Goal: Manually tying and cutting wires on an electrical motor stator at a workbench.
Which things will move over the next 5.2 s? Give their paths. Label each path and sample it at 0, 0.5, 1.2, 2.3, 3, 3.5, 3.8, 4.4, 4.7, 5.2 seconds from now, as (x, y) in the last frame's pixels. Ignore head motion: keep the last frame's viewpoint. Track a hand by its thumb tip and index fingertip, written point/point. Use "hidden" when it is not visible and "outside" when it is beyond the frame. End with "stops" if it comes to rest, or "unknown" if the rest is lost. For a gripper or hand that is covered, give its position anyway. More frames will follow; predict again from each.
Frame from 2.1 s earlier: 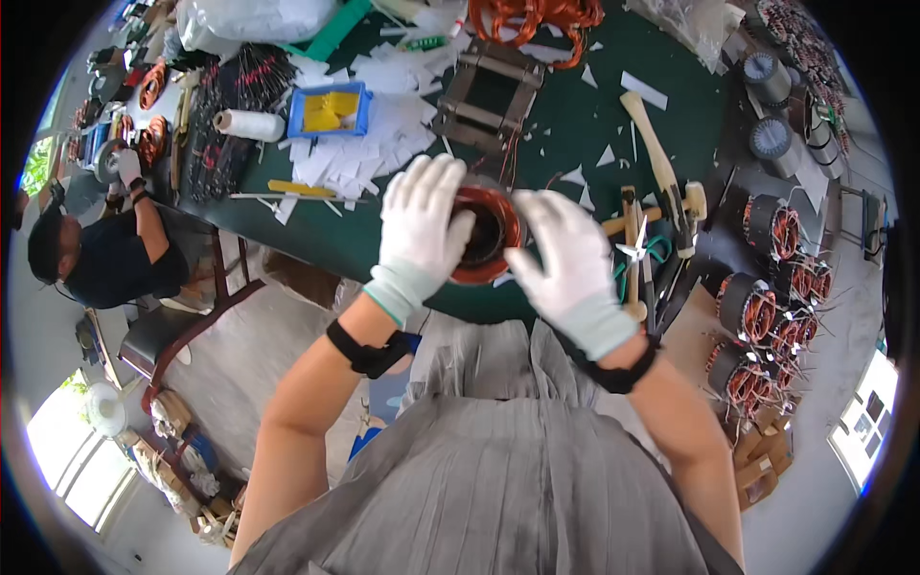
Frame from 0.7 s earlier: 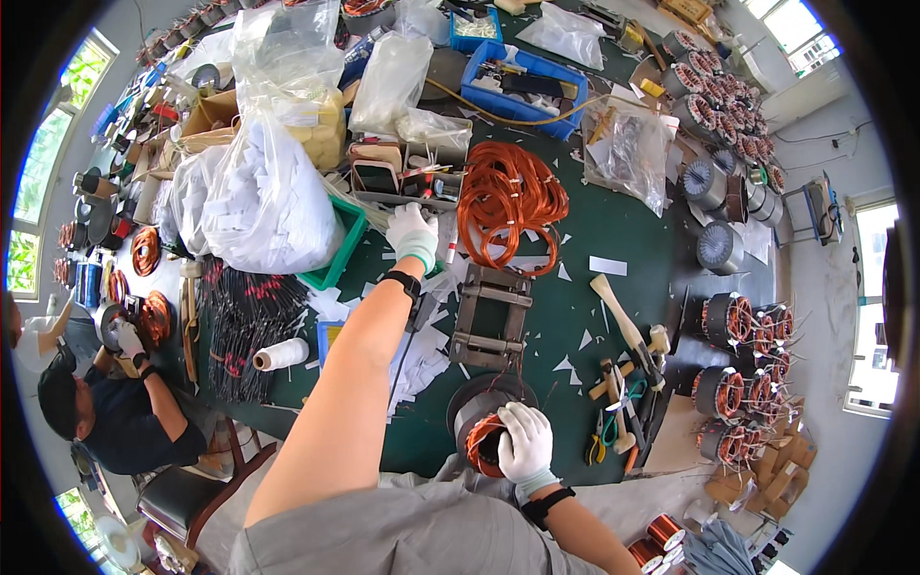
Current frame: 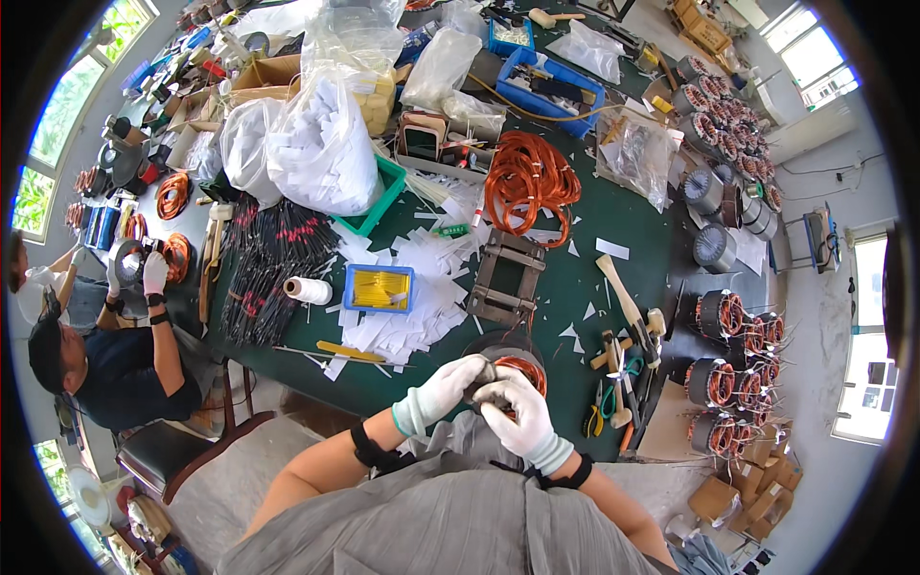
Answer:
spool of white cord: (308, 290) (308, 290) (308, 290) (308, 290) (308, 290) (298, 305) (299, 410) (308, 431) (325, 448) (295, 318)
length of white lacing cord: hidden hidden hidden hidden hidden hidden hidden (254, 365) (305, 398) (318, 341)
thin metal lacing needle: hidden hidden hidden (486, 416) (363, 404) (276, 386) (236, 375) (242, 398) (268, 405) hidden
left hand: (477, 363)/(490, 380) (523, 399)/(527, 417) (502, 264)/(500, 259) (479, 420)/(483, 411) (301, 367)/(300, 362) (269, 303)/(272, 296) (241, 401)/(246, 387) (250, 418)/(257, 406) (270, 424)/(276, 415) (287, 321)/(288, 315)
right hand: (485, 408)/(481, 400) (486, 466)/(473, 455) (529, 388)/(516, 381) (493, 415)/(484, 423) (399, 460)/(397, 457) (382, 424)/(378, 421) (353, 385)/(327, 379) (347, 391)/(322, 434) (328, 363)/(302, 379) (331, 347)/(318, 346)

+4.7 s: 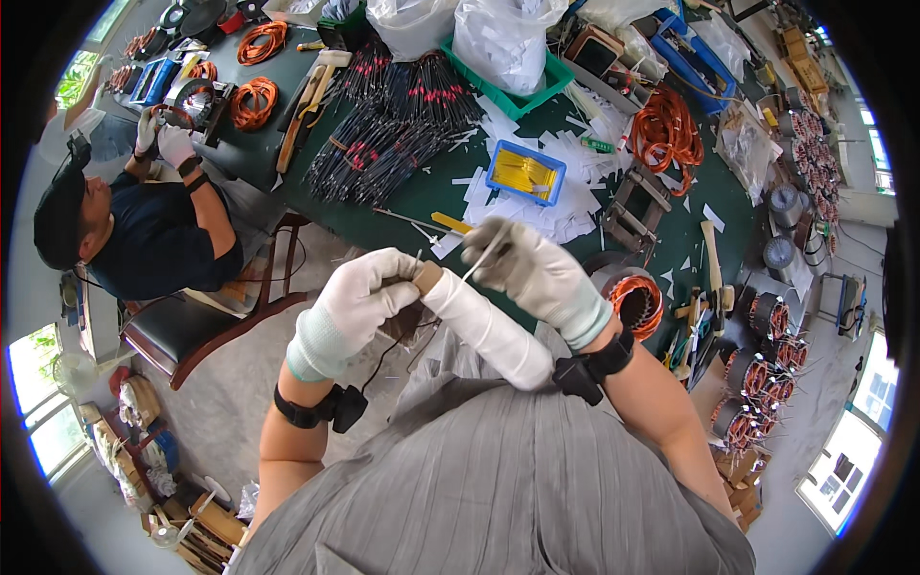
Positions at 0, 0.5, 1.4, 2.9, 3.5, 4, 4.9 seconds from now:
spool of white cord: (484, 326) (436, 175) (447, 173) stops
length of white lacing cord: (482, 259) (481, 203) (552, 161) (565, 310) (540, 291) (557, 325) (542, 307)
thin metal lacing needle: (417, 262) hidden hidden (477, 359) (530, 286) (547, 319) (543, 310)
left hand: (413, 287)/(422, 277) (423, 177)/(428, 170) (350, 219)/(365, 211) (458, 361)/(461, 360) (526, 305)/(534, 280) (528, 332)/(536, 312) (527, 334)/(544, 308)
right hand: (528, 223)/(480, 236) (529, 207)/(504, 204) (805, 196)/(786, 159) (693, 240)/(667, 216) (562, 313)/(552, 291) (574, 319)/(569, 304) (557, 327)/(551, 300)

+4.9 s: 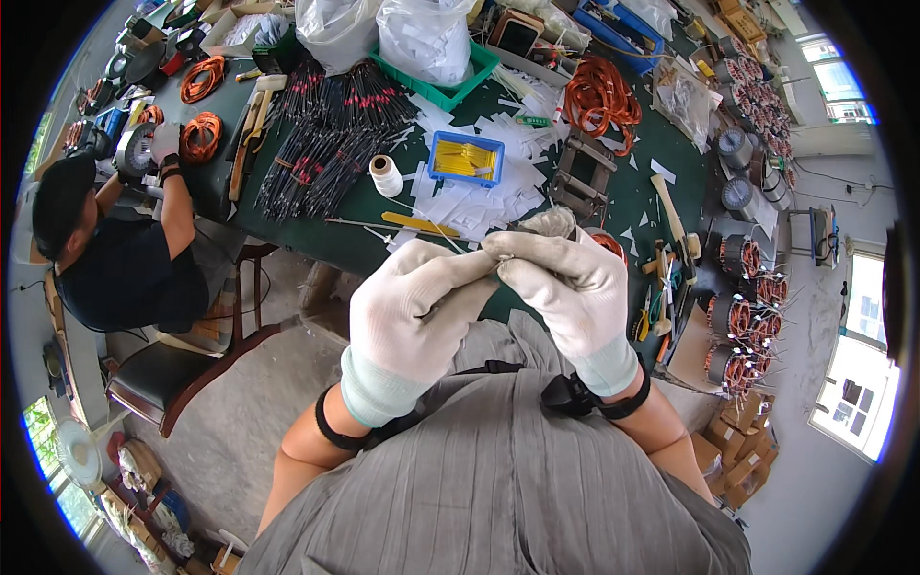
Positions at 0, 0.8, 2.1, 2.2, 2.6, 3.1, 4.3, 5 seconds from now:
length of white lacing cord: (486, 256) (325, 233) (594, 348) (623, 343) (579, 319) (590, 327) (489, 291) (504, 308)
thin metal lacing needle: (489, 260) (245, 212) hidden hidden hidden hidden hidden hidden
green-handled scissors: (661, 290) (661, 290) (661, 290) (661, 290) (661, 290) (679, 281) (538, 339) (665, 225)
left hand: (479, 288)/(488, 256) (229, 209)/(238, 189) (282, 87)/(287, 70) (290, 87)/(298, 46) (264, 238)/(274, 176) (399, 310)/(405, 276) (507, 318)/(506, 305) (433, 349)/(431, 332)
right hand: (504, 270)/(493, 246) (378, 224)/(369, 225) (787, 508)/(793, 499) (755, 441)/(755, 431) (649, 302)/(670, 268) (672, 280)/(685, 258) (623, 350)/(503, 364) (645, 329)/(646, 320)

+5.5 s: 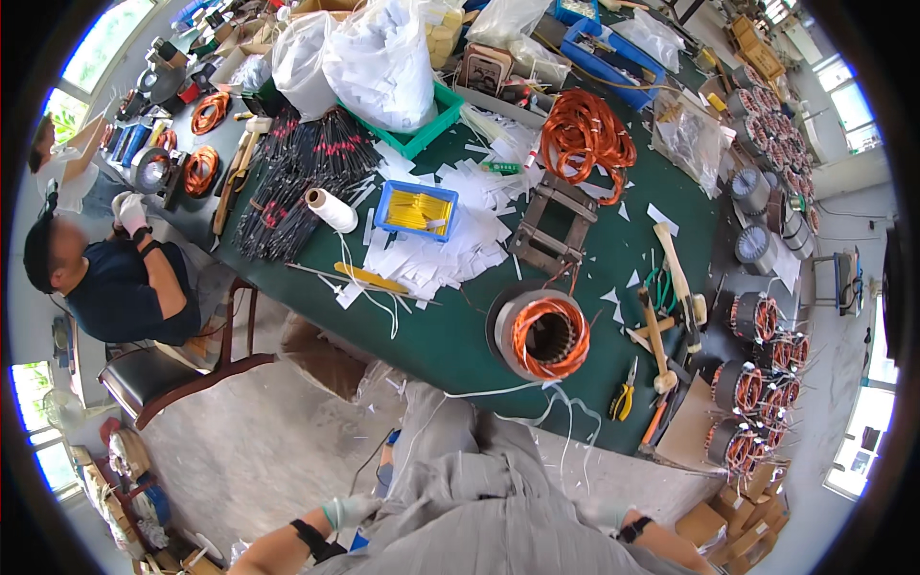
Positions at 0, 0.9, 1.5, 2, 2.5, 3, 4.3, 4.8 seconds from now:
length of white lacing cord: (496, 391) hidden hidden (601, 480) hidden hidden (529, 407) (525, 441)
thin metal lacing needle: hidden hidden hidden hidden (530, 435) (524, 396) (540, 387) (582, 404)
left hand: (386, 501)/(383, 512) (416, 429)/(419, 412) (409, 366)/(414, 351) (469, 420)/(481, 420) (503, 344)/(531, 329) (511, 354)/(545, 341) (544, 356)/(562, 348) (570, 387)/(586, 393)
right hand: (576, 509)/(572, 507) (572, 487)/(572, 488) (545, 468)/(539, 461) (650, 568)/(656, 565) (525, 451)/(516, 431) (526, 410)/(511, 391) (542, 401)/(523, 389) (550, 432)/(552, 402)

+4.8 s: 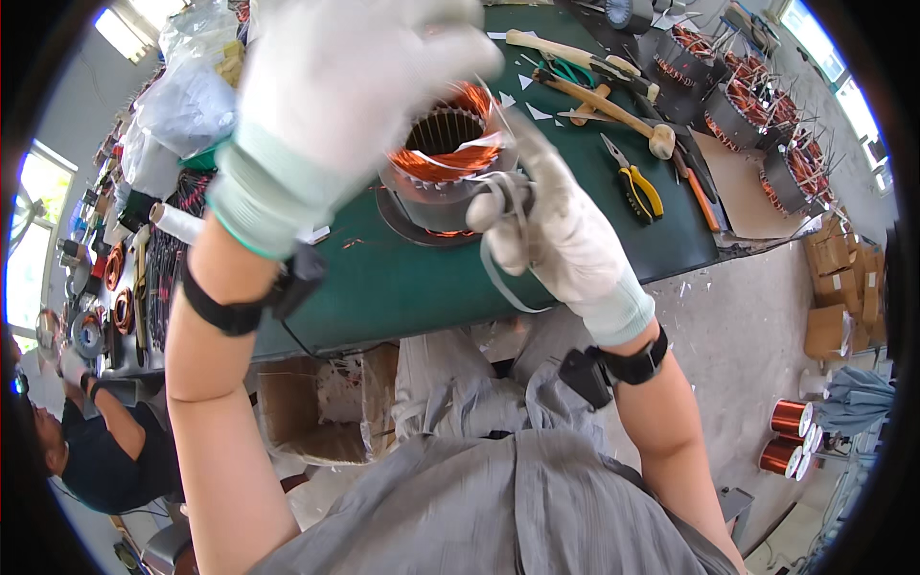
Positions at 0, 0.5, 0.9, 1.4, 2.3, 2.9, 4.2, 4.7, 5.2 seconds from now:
length of white lacing cord: (496, 266) (625, 234) (534, 262) (544, 226) (632, 231) (500, 246) (470, 249) (461, 256) (473, 261)
left hand: (426, 72)/(454, 54) (480, 225)/(501, 219) (424, 264)/(440, 257) (409, 306)/(432, 305) (444, 286)/(458, 279) (502, 294)/(509, 291) (385, 278)/(414, 286) (439, 281)/(446, 259) (467, 323)/(465, 313)
right hand: (518, 209)/(485, 177) (819, 448)/(826, 431) (752, 380)/(752, 358) (630, 318)/(607, 319) (785, 420)/(780, 408) (725, 364)/(716, 360) (498, 271)/(486, 294) (477, 291)/(460, 311) (490, 312)/(482, 322)

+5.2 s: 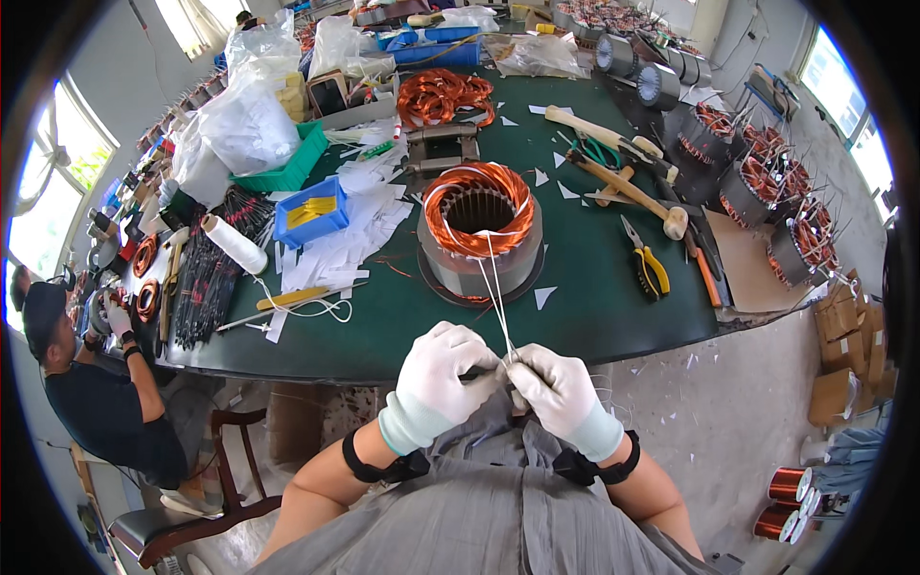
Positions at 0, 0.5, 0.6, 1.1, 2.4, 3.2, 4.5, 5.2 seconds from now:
length of white lacing cord: (503, 323) (509, 318) (514, 324) (524, 319) (517, 325) (514, 326) (542, 299) (512, 347)
left hand: (490, 375)/(491, 367) (499, 376)/(509, 355) (503, 375)/(509, 362) (531, 402)/(500, 392) (505, 367)/(511, 361) (508, 378)/(516, 365) (487, 343)/(501, 320) (504, 251)/(509, 236)
right hand: (512, 368)/(503, 376) (521, 371)/(512, 381) (526, 370)/(517, 381) (545, 371)/(539, 383) (549, 360)/(532, 394) (520, 383)/(515, 390) (574, 323)/(552, 331) (534, 315)/(522, 329)

